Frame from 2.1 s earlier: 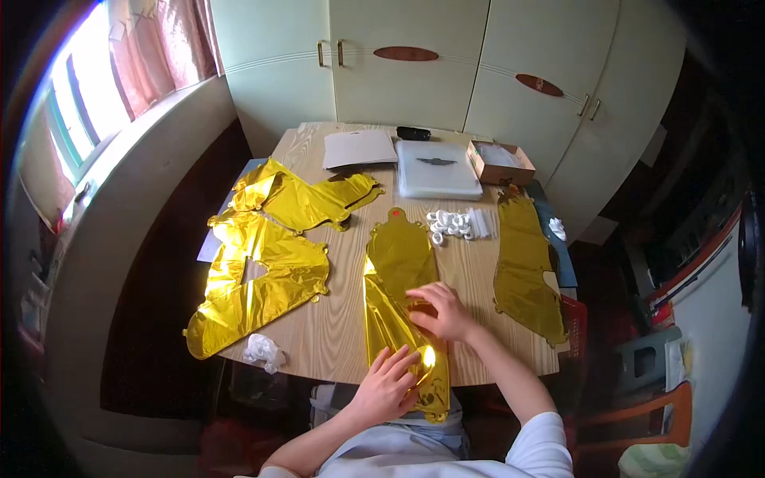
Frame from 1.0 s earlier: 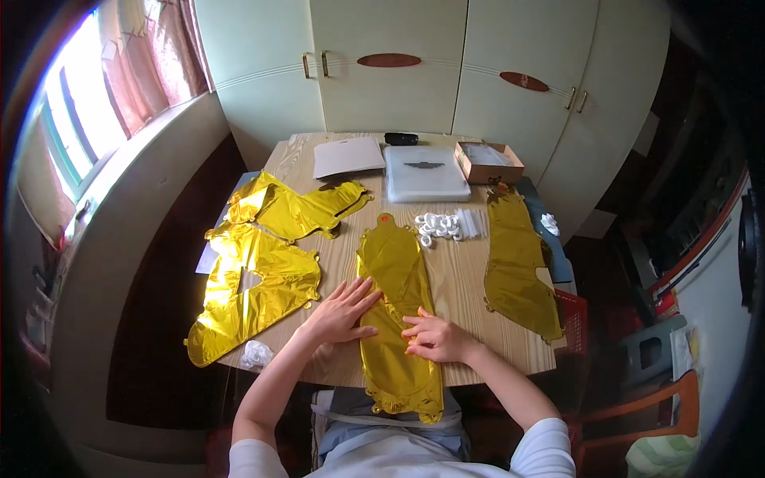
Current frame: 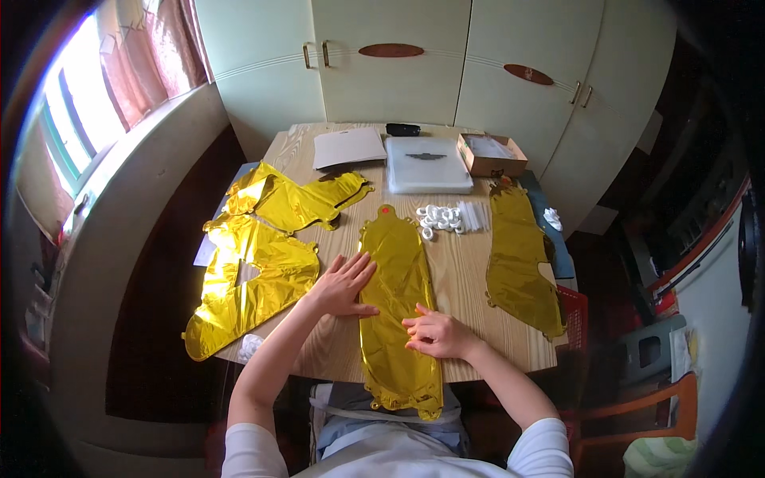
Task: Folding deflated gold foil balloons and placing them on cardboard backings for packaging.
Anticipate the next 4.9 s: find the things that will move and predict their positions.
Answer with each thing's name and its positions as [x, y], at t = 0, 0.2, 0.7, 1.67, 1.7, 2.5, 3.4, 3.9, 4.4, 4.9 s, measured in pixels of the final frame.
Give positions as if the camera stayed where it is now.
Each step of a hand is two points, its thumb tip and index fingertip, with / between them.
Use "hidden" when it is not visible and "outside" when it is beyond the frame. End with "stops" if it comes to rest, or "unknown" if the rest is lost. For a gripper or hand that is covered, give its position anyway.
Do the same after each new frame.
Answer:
left hand: [375, 311]/[371, 261] [373, 306]/[367, 252] [372, 305]/[365, 244] unknown
right hand: [409, 345]/[419, 341] [411, 344]/[420, 341] [393, 344]/[387, 335] [382, 368]/[364, 357] [381, 369]/[363, 357] [381, 367]/[366, 344] [412, 336]/[401, 310] [427, 316]/[424, 294] stops

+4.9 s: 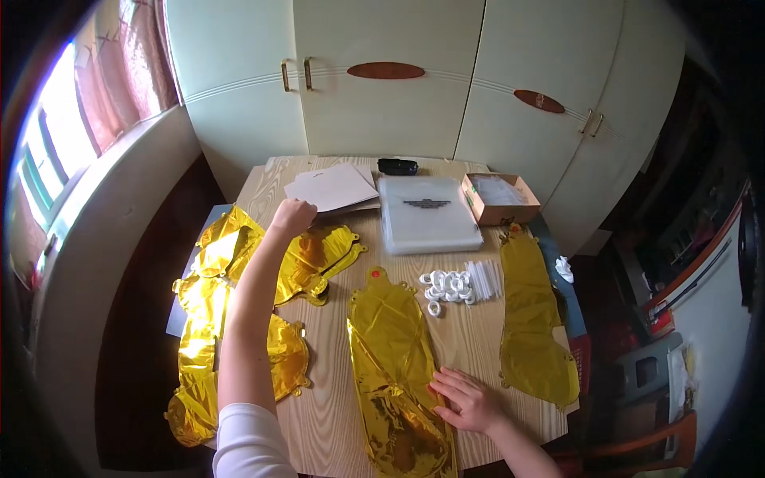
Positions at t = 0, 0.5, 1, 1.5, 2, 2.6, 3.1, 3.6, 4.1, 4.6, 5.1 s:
printed cardboard backing: [332, 188] [329, 189] [328, 190] [327, 190] [328, 190] [326, 190] [320, 178] [404, 349] [403, 370] [401, 384] [395, 380]
left hand: [309, 216]/[305, 216] [311, 226]/[306, 221] [304, 220]/[303, 218] [291, 224]/[298, 222] [300, 223]/[297, 222] [298, 222]/[299, 219] [287, 197]/[285, 196] [327, 368]/[315, 375] [337, 418]/[335, 424] [330, 417]/[328, 421] [340, 424]/[344, 415]
right hand: [436, 407]/[433, 384] [435, 408]/[433, 385] [436, 408]/[434, 386] [435, 408]/[433, 385] [435, 408]/[433, 389] [434, 408]/[431, 388] [433, 408]/[430, 389] [484, 361]/[457, 347] [451, 368]/[450, 372] [461, 370]/[459, 381] [447, 376]/[449, 365]

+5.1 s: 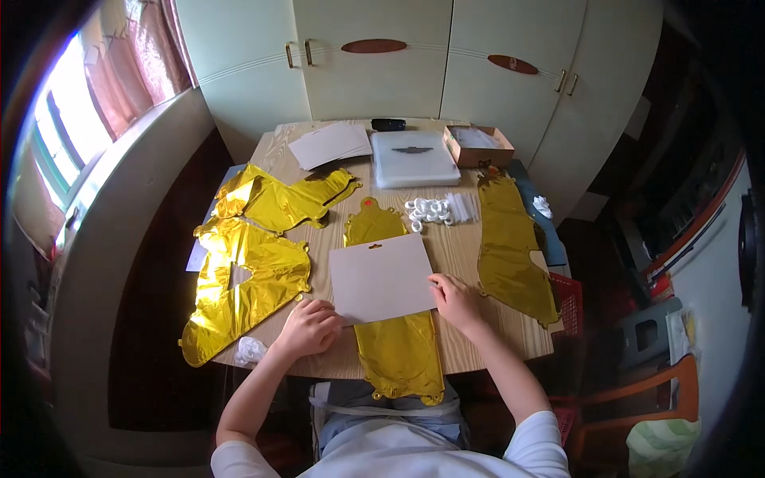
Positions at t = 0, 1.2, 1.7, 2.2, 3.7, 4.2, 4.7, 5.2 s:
gold foil balloon: [394, 332] [394, 332] [394, 332] [396, 333] [398, 364] stops
printed cardboard backing: [381, 278] [382, 277] [386, 278] [386, 277] [388, 307] stops
left hand: [335, 329]/[339, 320] [368, 309]/[393, 295] [368, 308]/[396, 296] [368, 307]/[395, 296] [370, 339]/[397, 328] [370, 343]/[390, 324] [346, 384]/[363, 346] [355, 365]/[362, 345]
right hand: [431, 287]/[432, 277] [423, 303]/[414, 295] [445, 387]/[423, 352] [428, 380]/[420, 372] [433, 375]/[423, 335] [432, 376]/[422, 336] [431, 375]/[422, 336] [434, 350]/[423, 336]

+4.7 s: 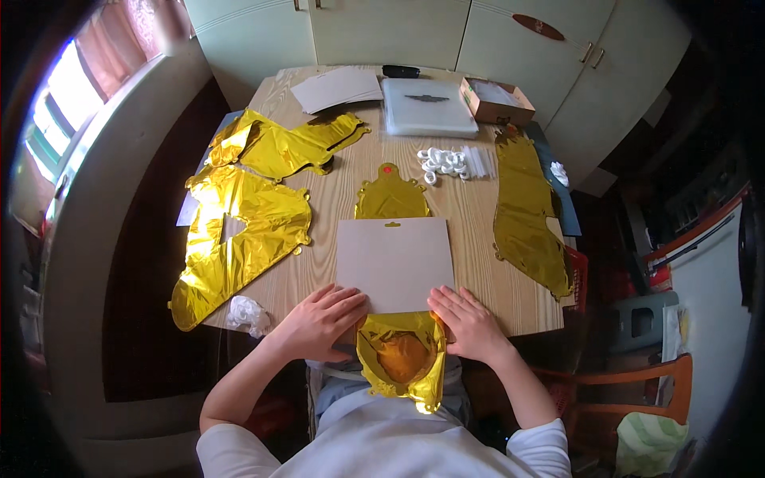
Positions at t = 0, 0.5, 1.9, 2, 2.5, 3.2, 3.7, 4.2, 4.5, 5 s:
gold foil balloon: [399, 325] [401, 324] [396, 265] [395, 264] [394, 260] [394, 258] stops
left hand: [348, 348]/[367, 307] [358, 328]/[366, 306] [358, 296]/[353, 293] [356, 295]/[352, 290] [421, 354]/[410, 298] [414, 358]/[406, 295] [414, 356]/[406, 294] [426, 354]/[421, 293] unknown
right hand: [438, 342]/[431, 299] [443, 315]/[433, 299] [432, 286]/[430, 269] [434, 288]/[427, 275] [434, 290]/[424, 277] [417, 306]/[433, 267] [434, 293]/[432, 266] [430, 292]/[438, 258] [425, 268]/[446, 224] [418, 224]/[437, 209]

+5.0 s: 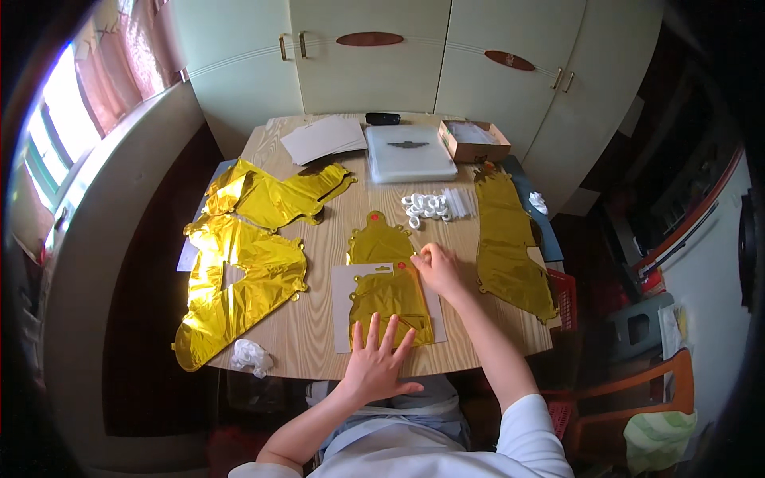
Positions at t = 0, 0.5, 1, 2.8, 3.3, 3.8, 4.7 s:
gold foil balloon: [387, 294] [387, 293] [388, 289] [384, 258] [385, 269] [387, 275] [382, 257]
printed cardboard backing: [388, 302] [388, 303] [390, 298] [393, 323] [388, 341] [392, 352] [392, 327]
right hand: [406, 266]/[423, 250] [410, 267]/[418, 250] [425, 258]/[422, 247] [415, 372]/[404, 325] [420, 382]/[409, 363] [416, 389]/[408, 370] [412, 276]/[410, 256]

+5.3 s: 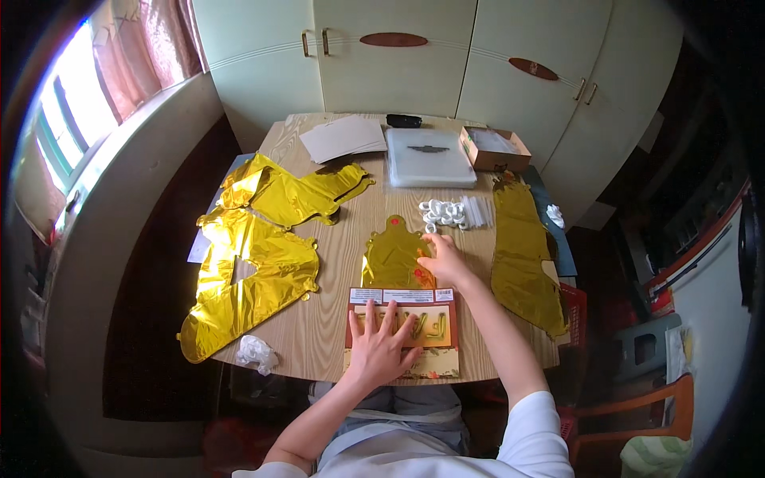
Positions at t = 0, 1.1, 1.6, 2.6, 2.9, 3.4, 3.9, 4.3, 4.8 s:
gold foil balloon: [397, 263] [398, 254] [396, 304] [405, 315] [408, 319] [411, 319] [412, 319] [408, 324] [399, 321]
left hand: [420, 349]/[413, 314] [422, 346]/[413, 312] [419, 349]/[412, 320] [397, 304]/[403, 275] [402, 314]/[405, 282] [402, 318]/[404, 282] [402, 321]/[405, 283] [402, 322]/[407, 283] [383, 318]/[377, 281]
right hand: [418, 260]/[425, 236] [417, 258]/[413, 254] [435, 309]/[419, 298] [429, 315]/[418, 309] [425, 319]/[415, 307] [420, 376]/[412, 347] [421, 372]/[412, 343] [410, 309]/[416, 285] [407, 318]/[422, 283]

